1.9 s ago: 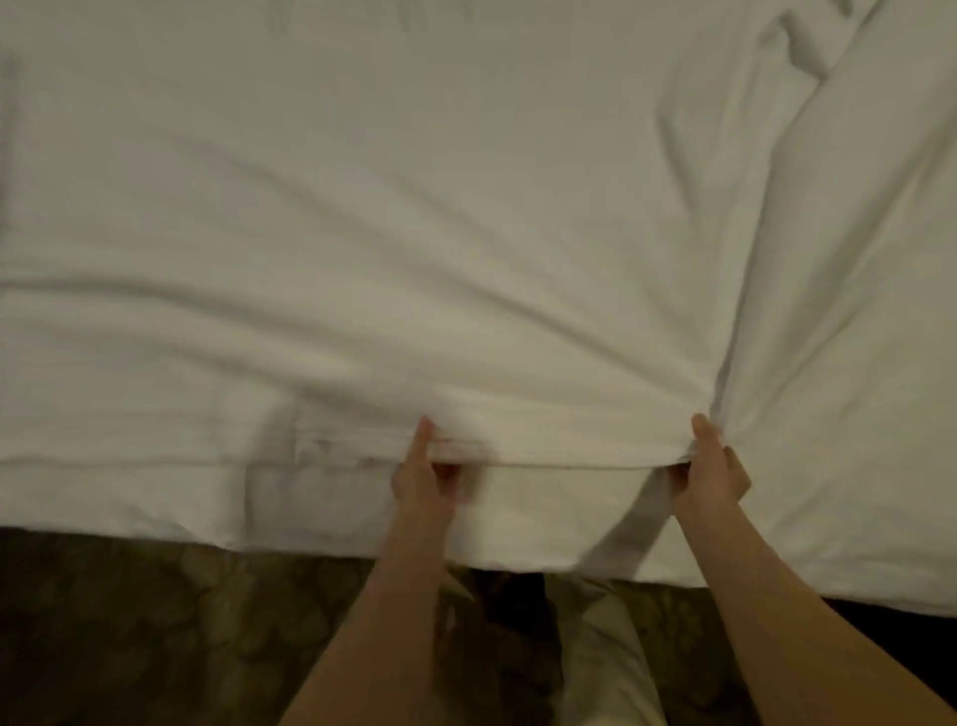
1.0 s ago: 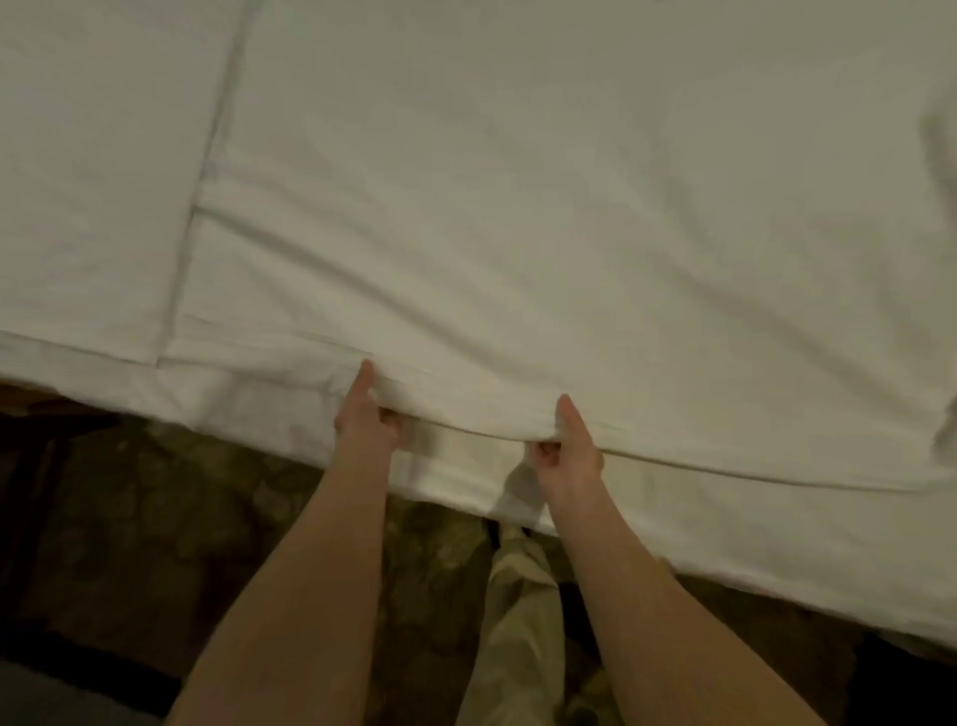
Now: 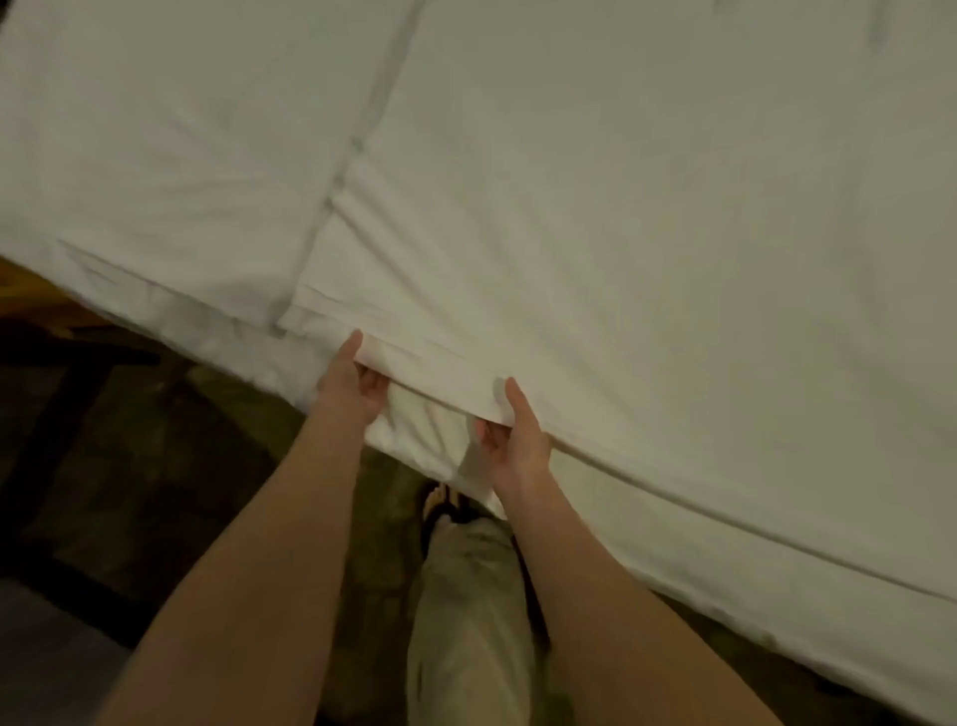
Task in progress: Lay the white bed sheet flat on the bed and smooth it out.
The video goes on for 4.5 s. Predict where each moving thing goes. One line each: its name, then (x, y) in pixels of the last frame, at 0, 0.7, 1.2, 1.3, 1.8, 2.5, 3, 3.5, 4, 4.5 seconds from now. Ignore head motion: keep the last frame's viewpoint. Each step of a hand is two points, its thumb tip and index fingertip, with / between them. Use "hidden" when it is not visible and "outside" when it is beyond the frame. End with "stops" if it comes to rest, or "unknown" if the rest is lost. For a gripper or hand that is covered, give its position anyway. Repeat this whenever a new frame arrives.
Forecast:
white bed sheet: (628, 240) (486, 219) (508, 220) (524, 228) (590, 240) (479, 179) (453, 144) (420, 117) (353, 106) (341, 93)
left hand: (369, 331)/(376, 341) (270, 302)/(277, 320) (321, 335)/(338, 350) (359, 352)/(369, 382) (398, 196)/(391, 191) outside outside outside outside outside
right hand: (497, 379)/(498, 387) (388, 328)/(414, 350) (357, 363)/(356, 371) (339, 373)/(316, 392) (514, 208)/(522, 214) outside outside outside outside outside

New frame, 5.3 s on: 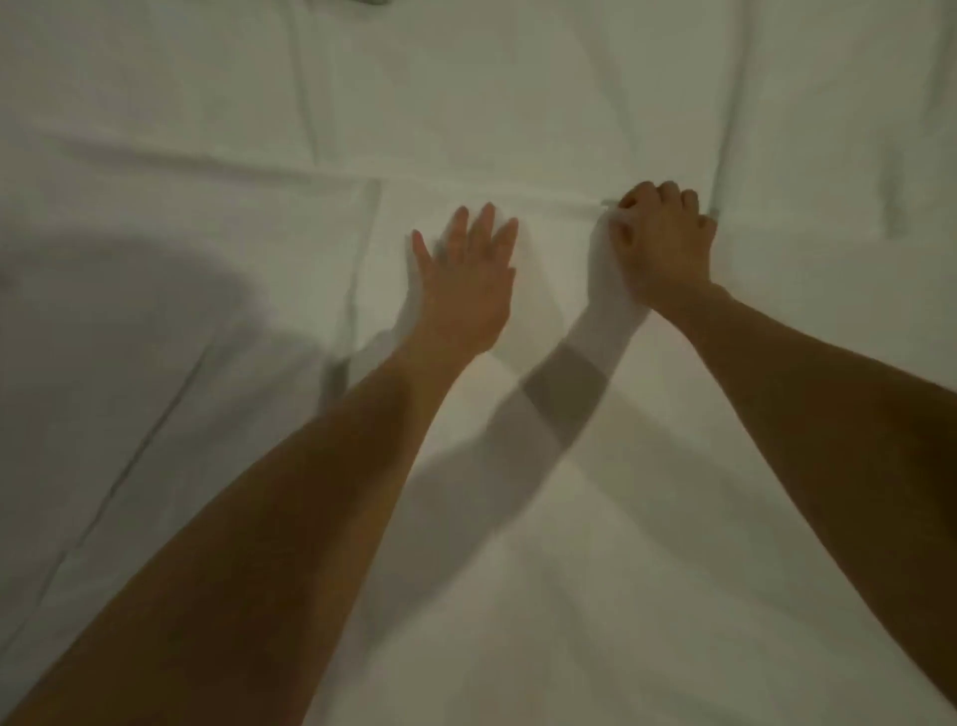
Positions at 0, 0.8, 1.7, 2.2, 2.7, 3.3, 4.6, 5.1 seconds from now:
white bed sheet: (598, 464) (709, 464) (764, 476) (784, 508) (603, 545) (409, 520) (723, 561) (749, 538)
left hand: (507, 266)/(507, 217) (741, 218)/(715, 214) (849, 263)/(851, 207) (747, 559)/(712, 490) (336, 604)/(333, 540) (6, 523)/outside (700, 684)/(714, 523) (581, 659)/(595, 629)
right hand: (629, 212)/(638, 203) (806, 230)/(801, 237) (935, 254)/(933, 222) (744, 503)/(759, 441) (391, 601)/(405, 516) (238, 579)/(245, 505) (703, 400)/(690, 374) (674, 548)/(694, 535)

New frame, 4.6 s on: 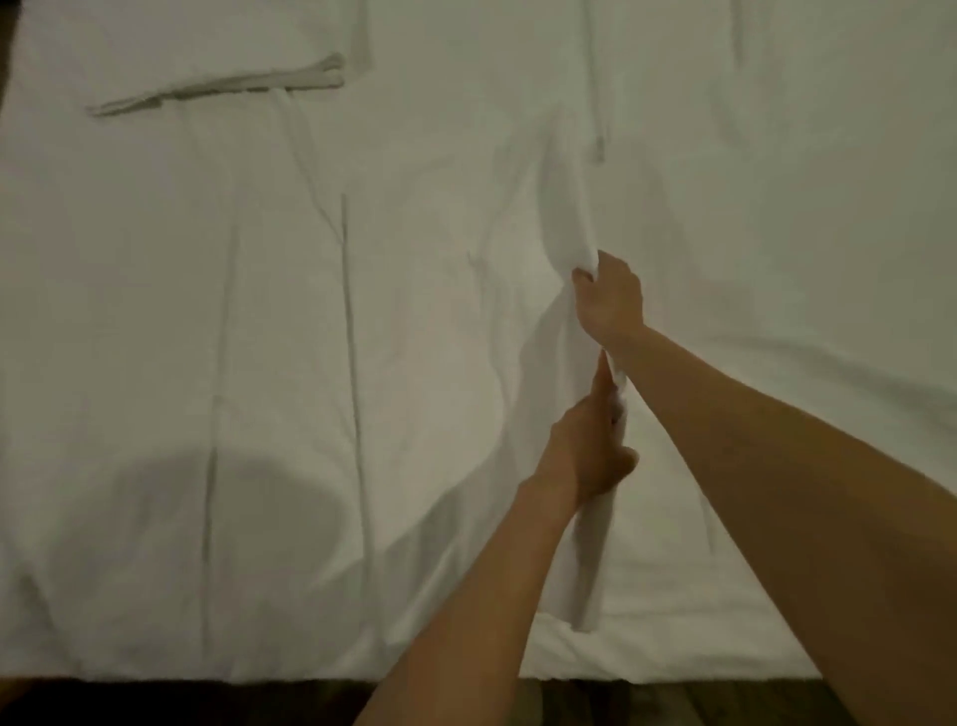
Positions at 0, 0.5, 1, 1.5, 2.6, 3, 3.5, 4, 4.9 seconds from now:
white bed sheet: (643, 389) (683, 388) (674, 394) (659, 392) (628, 375) (624, 357) (640, 364) (649, 387) (676, 407)
left hand: (623, 451)/(604, 339) (559, 486)/(567, 467) (402, 473)/(390, 483) (402, 488)/(393, 484) (388, 274)/(376, 282) (393, 234)/(380, 237) (401, 396)/(395, 399) (376, 438)/(367, 444) (458, 455)/(455, 426)
right hand: (585, 268)/(582, 261) (613, 396)/(635, 393) (619, 452)/(641, 444) (610, 525)/(611, 516) (591, 242)/(596, 249) (593, 211)/(602, 213) (595, 364)/(606, 374) (594, 482)/(603, 475) (404, 397)/(455, 357)

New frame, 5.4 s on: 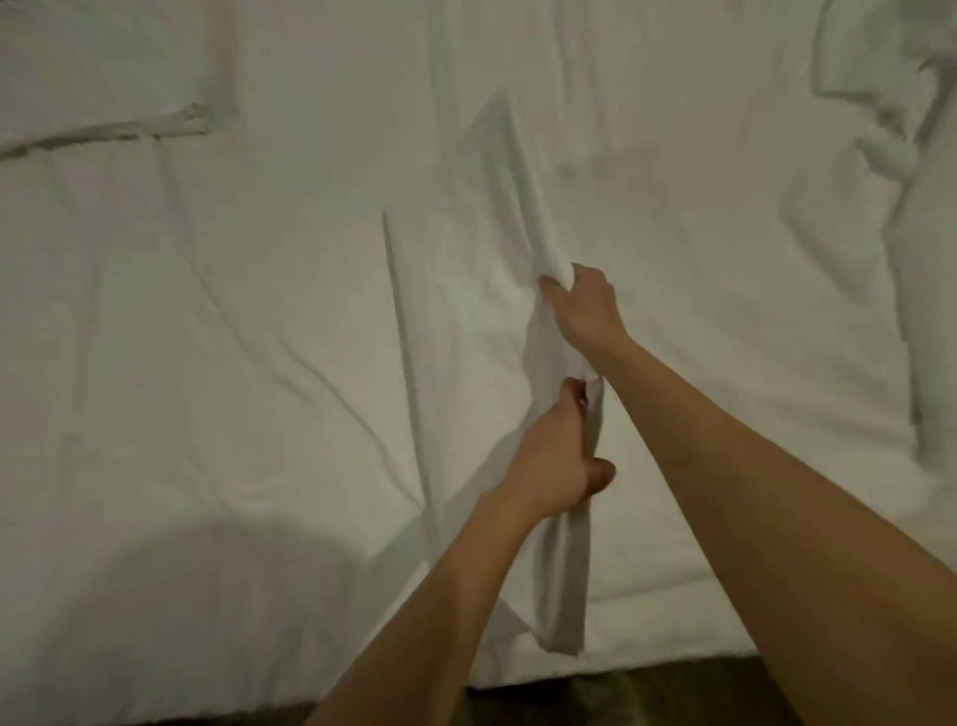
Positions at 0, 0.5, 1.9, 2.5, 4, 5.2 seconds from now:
white bed sheet: (703, 359) (756, 357) (756, 367) (725, 350) (691, 393) (357, 394)
left hand: (608, 462)/(586, 398) (701, 455)/(686, 436) (524, 450)/(515, 454) (487, 279)/(485, 294) (499, 417)/(499, 414) (130, 422)/(141, 416)
right hand: (546, 276)/(543, 280) (702, 343)/(706, 353) (725, 424)/(746, 430) (682, 234)/(677, 247) (486, 481)/(548, 437) (111, 486)/(123, 482)

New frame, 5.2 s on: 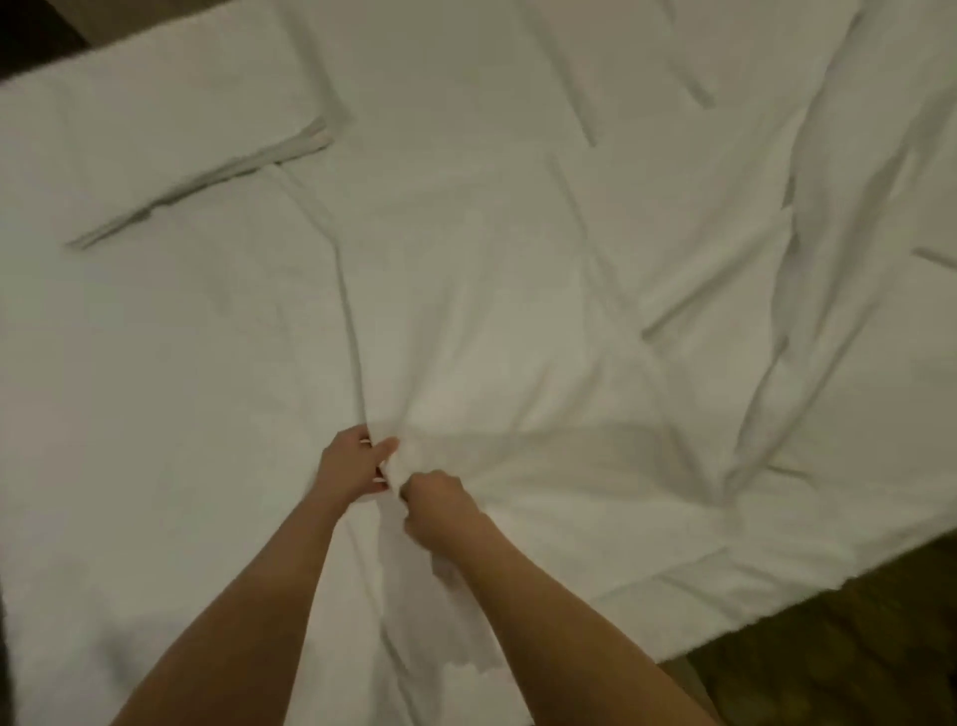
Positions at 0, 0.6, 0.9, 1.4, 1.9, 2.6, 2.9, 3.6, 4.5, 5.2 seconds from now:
white bed sheet: (628, 344) (576, 372) (569, 373) (531, 359) (537, 362) (583, 369) (614, 353) (665, 316) (708, 268) (753, 268)
left hand: (396, 443)/(391, 437) (333, 339)/(329, 356) (320, 307)/(323, 319) (292, 281)/(289, 276) (338, 438)/(338, 445) (405, 634)/(401, 636) (619, 598)/(637, 592) (723, 424)/(732, 425) (753, 384)/(765, 399) (879, 344)/(850, 350)
right hand: (416, 507)/(413, 503) (374, 602)/(385, 592) (312, 410)/(330, 410) (291, 331)/(296, 289) (332, 436)/(327, 389) (457, 556)/(460, 539) (695, 440)/(690, 428) (830, 306)/(848, 314) (877, 241)/(876, 254) outside

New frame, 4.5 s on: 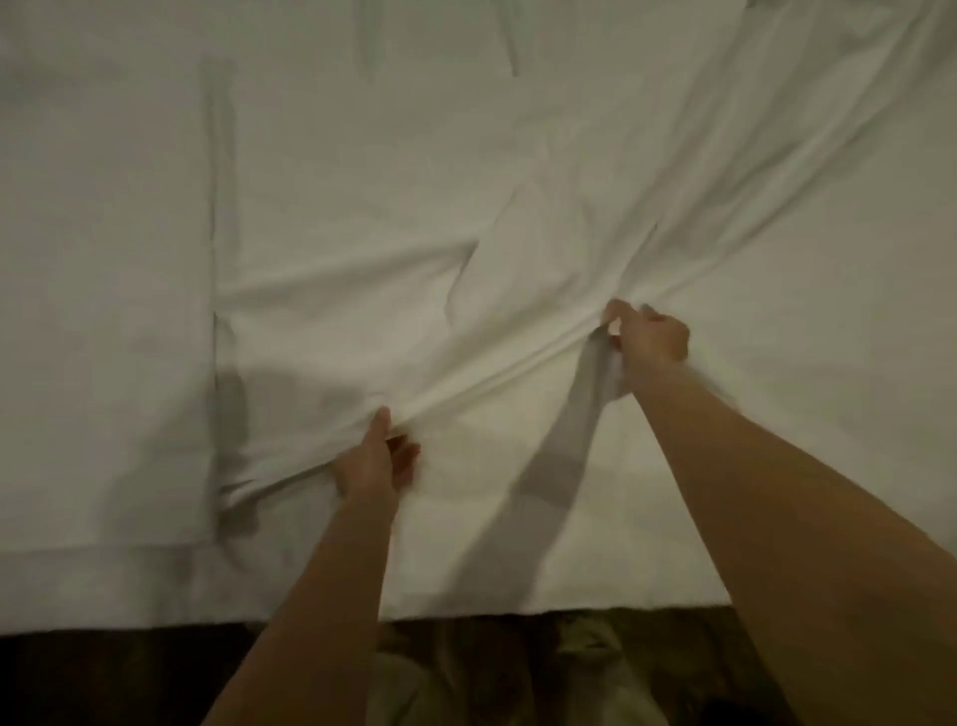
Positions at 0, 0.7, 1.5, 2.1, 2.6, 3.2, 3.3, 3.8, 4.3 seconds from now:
white bed sheet: (389, 269) (424, 286) (478, 307) (645, 302) (724, 282) (707, 265) (714, 262) (780, 316) outside
left hand: (393, 410)/(398, 430) (537, 417)/(529, 413) (606, 504)/(601, 500) (884, 351)/(811, 320) outside/(873, 260) (950, 318)/(921, 302) outside outside outside
right hand: (604, 306)/(615, 321) (692, 382)/(707, 391) (755, 478)/(757, 482) (900, 276)/(862, 301) outside (953, 144)/outside (955, 171)/outside outside outside

